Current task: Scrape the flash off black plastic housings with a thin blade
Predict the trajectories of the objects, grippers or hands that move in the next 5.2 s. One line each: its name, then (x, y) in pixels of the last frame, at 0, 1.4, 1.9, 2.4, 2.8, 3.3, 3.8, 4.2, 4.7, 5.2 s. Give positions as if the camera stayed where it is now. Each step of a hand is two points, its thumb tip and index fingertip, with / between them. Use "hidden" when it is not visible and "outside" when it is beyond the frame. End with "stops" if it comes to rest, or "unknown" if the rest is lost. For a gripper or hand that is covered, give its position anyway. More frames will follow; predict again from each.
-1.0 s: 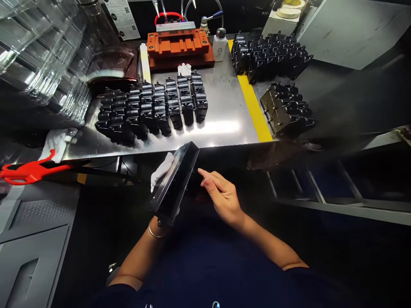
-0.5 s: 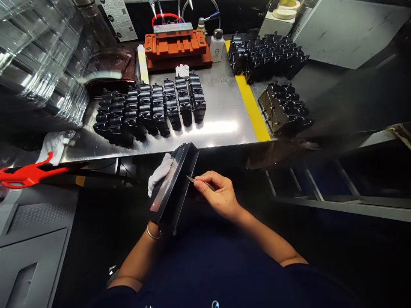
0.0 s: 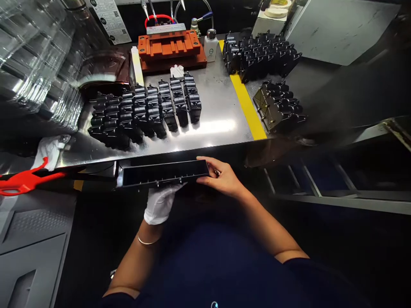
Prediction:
black plastic housing: (164, 175) (137, 169) (171, 170) (185, 209) (186, 217) (191, 204) (190, 183) (194, 186) (194, 188) (193, 193)
thin scraping blade: (216, 172) (198, 181) (202, 199) (217, 156) (220, 176) (218, 169) (216, 162) (239, 175) stops
left hand: (179, 184)/(174, 176) (158, 171)/(145, 162) (173, 168)/(173, 161) (191, 204)/(198, 184) (186, 219)/(201, 195) (190, 199)/(199, 185) (194, 190)/(187, 173) (195, 200)/(182, 175) (195, 197)/(180, 180) (191, 199)/(185, 184)
right hand: (195, 178)/(197, 161) (198, 182)/(193, 181) (204, 202)/(199, 200) (216, 154)/(215, 154) (224, 179)/(223, 175) (212, 161)/(209, 166) (217, 169)/(213, 169) (213, 192)/(227, 186) (213, 191)/(228, 186) (225, 182)/(229, 186)

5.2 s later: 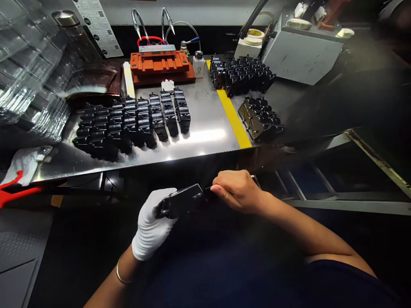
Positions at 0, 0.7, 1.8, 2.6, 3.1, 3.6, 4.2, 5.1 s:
black plastic housing: (182, 202) (188, 210) (191, 206) (176, 190) (181, 199) (184, 205) (181, 195) (188, 209)
thin scraping blade: (225, 184) (217, 203) (220, 203) (205, 173) (208, 172) (203, 183) (215, 208) hidden
left hand: (181, 209)/(174, 194) (179, 213)/(184, 204) (190, 213)/(191, 193) (176, 189)/(180, 180) (181, 196)/(187, 187) (185, 204)/(187, 193) (185, 201)/(186, 181) (181, 195)/(188, 211)
right hand: (212, 189)/(217, 194) (213, 210)/(236, 207) (213, 225)/(223, 206) (207, 178)/(197, 173) (210, 178)/(208, 180) (209, 186)/(206, 191) (208, 227)/(220, 210) (215, 191)/(207, 164)

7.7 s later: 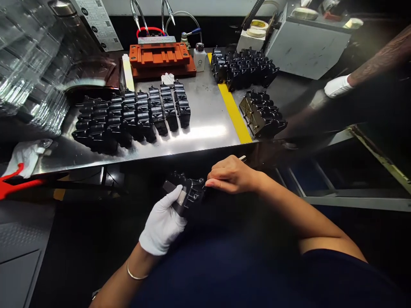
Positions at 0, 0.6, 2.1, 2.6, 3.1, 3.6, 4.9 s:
black plastic housing: (185, 192) (171, 178) (176, 182) (173, 181) (163, 179) hidden (157, 185)
thin scraping blade: (222, 172) (200, 167) (205, 178) (203, 175) (192, 161) (195, 182) (221, 185)
left hand: (180, 189)/(186, 179) (173, 182)/(167, 175) (177, 188)/(178, 178) (179, 186)/(179, 181) (171, 186)/(166, 185) unknown
right hand: (206, 185)/(214, 188) (200, 170)/(194, 178) (206, 182)/(199, 181) (203, 175)/(196, 175) (195, 162)/(191, 168) (196, 185)/(195, 196) (200, 182)/(204, 190)

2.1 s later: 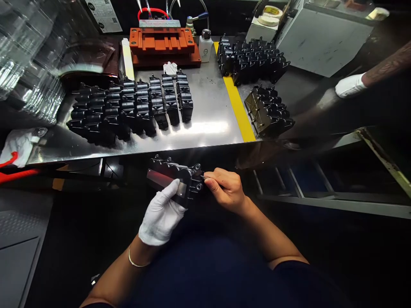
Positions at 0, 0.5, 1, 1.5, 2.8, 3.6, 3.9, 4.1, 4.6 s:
black plastic housing: (175, 179) (172, 178) (162, 176) hidden (155, 181) (155, 180) (176, 185) (182, 187) (184, 182)
thin scraping blade: (205, 177) (203, 174) (193, 158) (195, 181) (222, 184) (224, 185) (230, 182) (230, 180) (231, 176)
left hand: (176, 185)/(177, 175) (178, 183)/(178, 178) (169, 183)/(164, 182) unknown
right hand: (206, 181)/(199, 180) (203, 173)/(196, 173) (195, 159)/(191, 165) (196, 184)/(194, 194) (200, 181)/(204, 189) (202, 185)/(207, 192) (205, 219)/(217, 195) (202, 214)/(221, 197) (202, 209)/(222, 192)

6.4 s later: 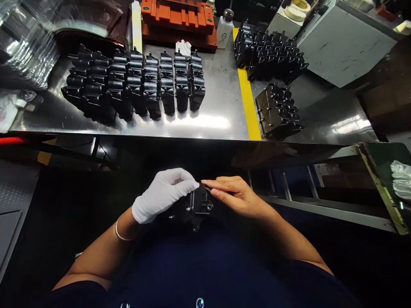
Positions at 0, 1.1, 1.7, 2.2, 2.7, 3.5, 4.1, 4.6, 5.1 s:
black plastic housing: (195, 204) (195, 200) (196, 199) (198, 199) (198, 199) (196, 192) (191, 189) (192, 189) (197, 190)
thin scraping blade: (208, 188) (209, 191) (212, 191) (223, 201) (218, 197) (217, 185) (232, 178) (212, 186) (213, 190)
left hand: (200, 181)/(193, 189) (196, 182)/(191, 187) (196, 180)/(190, 185) (198, 183)/(194, 188) (198, 181)/(194, 185) (197, 168)/(192, 177) (193, 160)/(190, 175) (192, 160)/(190, 175) (196, 167)/(191, 174)
right hand: (212, 192)/(199, 185) (211, 190)/(210, 199) (215, 189)/(212, 198) (225, 205)/(220, 211) (205, 213)/(226, 205) (208, 194)/(220, 193) (214, 176)/(212, 177) (215, 184)/(211, 193) (214, 193)/(220, 205)

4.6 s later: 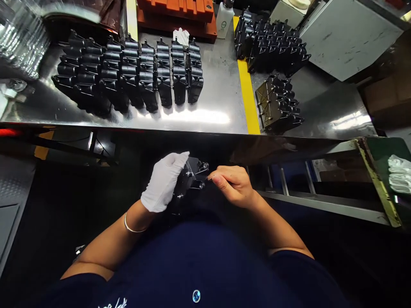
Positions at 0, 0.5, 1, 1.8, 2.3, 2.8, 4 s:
black plastic housing: (189, 181) (194, 183) (196, 180) (191, 149) (207, 70) stops
thin scraping blade: (209, 178) (210, 182) (226, 177) hidden hidden hidden (220, 128)
black plastic housing: (269, 104) (269, 104) (269, 104) (269, 104) (269, 104) (272, 106) (187, 150)
left hand: (189, 152)/(187, 167) (192, 160)/(188, 167) (191, 158)/(186, 166) (168, 118)/(177, 128) (169, 140)/(168, 140) (182, 151)/(180, 150) (183, 150)/(185, 142)
right hand: (211, 176)/(208, 186) (210, 185)/(217, 197) (202, 206)/(219, 196) (188, 178)/(197, 151) (205, 67)/(211, 63) (272, 117)/(279, 111) (203, 121)/(205, 127)

